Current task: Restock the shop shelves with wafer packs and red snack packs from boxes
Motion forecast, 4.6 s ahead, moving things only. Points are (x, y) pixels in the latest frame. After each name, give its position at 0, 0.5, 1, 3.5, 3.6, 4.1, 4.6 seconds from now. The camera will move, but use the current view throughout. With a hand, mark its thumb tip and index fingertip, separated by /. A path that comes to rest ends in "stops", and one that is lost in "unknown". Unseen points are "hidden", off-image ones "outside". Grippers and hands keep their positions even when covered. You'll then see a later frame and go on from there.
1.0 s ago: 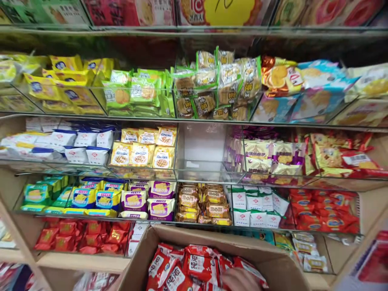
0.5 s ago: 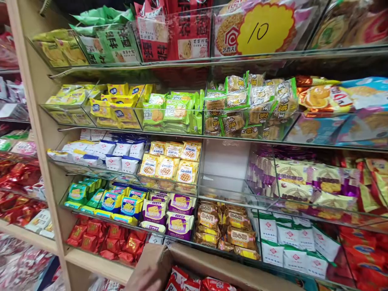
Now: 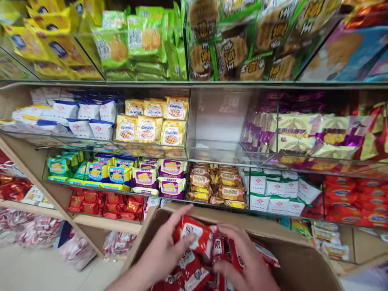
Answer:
red snack pack with white label: hidden hidden (223, 257) (198, 132) (193, 127) (193, 127) hidden
red snack pack with white label: (195, 235) (190, 232) (180, 219) (167, 198) (171, 198) (224, 131) (203, 136)
left hand: (195, 235)/(192, 207) (188, 230)/(183, 216) (184, 225)/(183, 214) (165, 200)/(162, 186) (168, 200)/(166, 187) (173, 198)/(178, 185) (174, 213)/(179, 211)
right hand: (214, 265)/(215, 239) (215, 258)/(210, 238) (236, 258)/(232, 252) (207, 129)/(209, 132) (205, 128)/(205, 134) (227, 139)/(230, 130) (205, 139)/(208, 130)

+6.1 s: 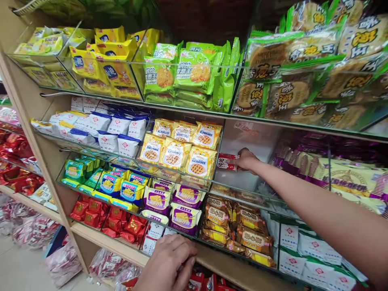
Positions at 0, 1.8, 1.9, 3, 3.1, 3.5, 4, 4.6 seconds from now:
red snack pack with white label: hidden outside outside (251, 261) (252, 249) (243, 248) (251, 252) (231, 243)
left hand: (192, 260)/(199, 258) outside outside/(266, 286) (232, 226)/(227, 237) (229, 222)/(228, 232) (236, 227)/(233, 221) (242, 239)/(241, 230) (231, 233)/(242, 230)

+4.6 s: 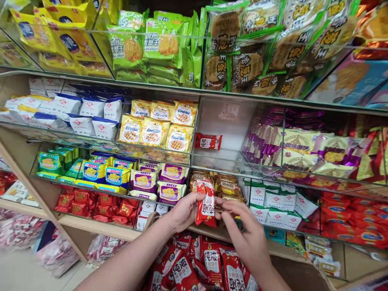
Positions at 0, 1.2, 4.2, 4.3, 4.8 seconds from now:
red snack pack with white label: (206, 203) (210, 143) stops
left hand: (206, 195)/(216, 193) (219, 206)/(218, 207) outside outside (220, 275)/(221, 239)
right hand: (222, 216)/(219, 206) (207, 146)/(214, 144) (238, 276)/(238, 261) (235, 272)/(237, 260) (227, 286)/(218, 252)

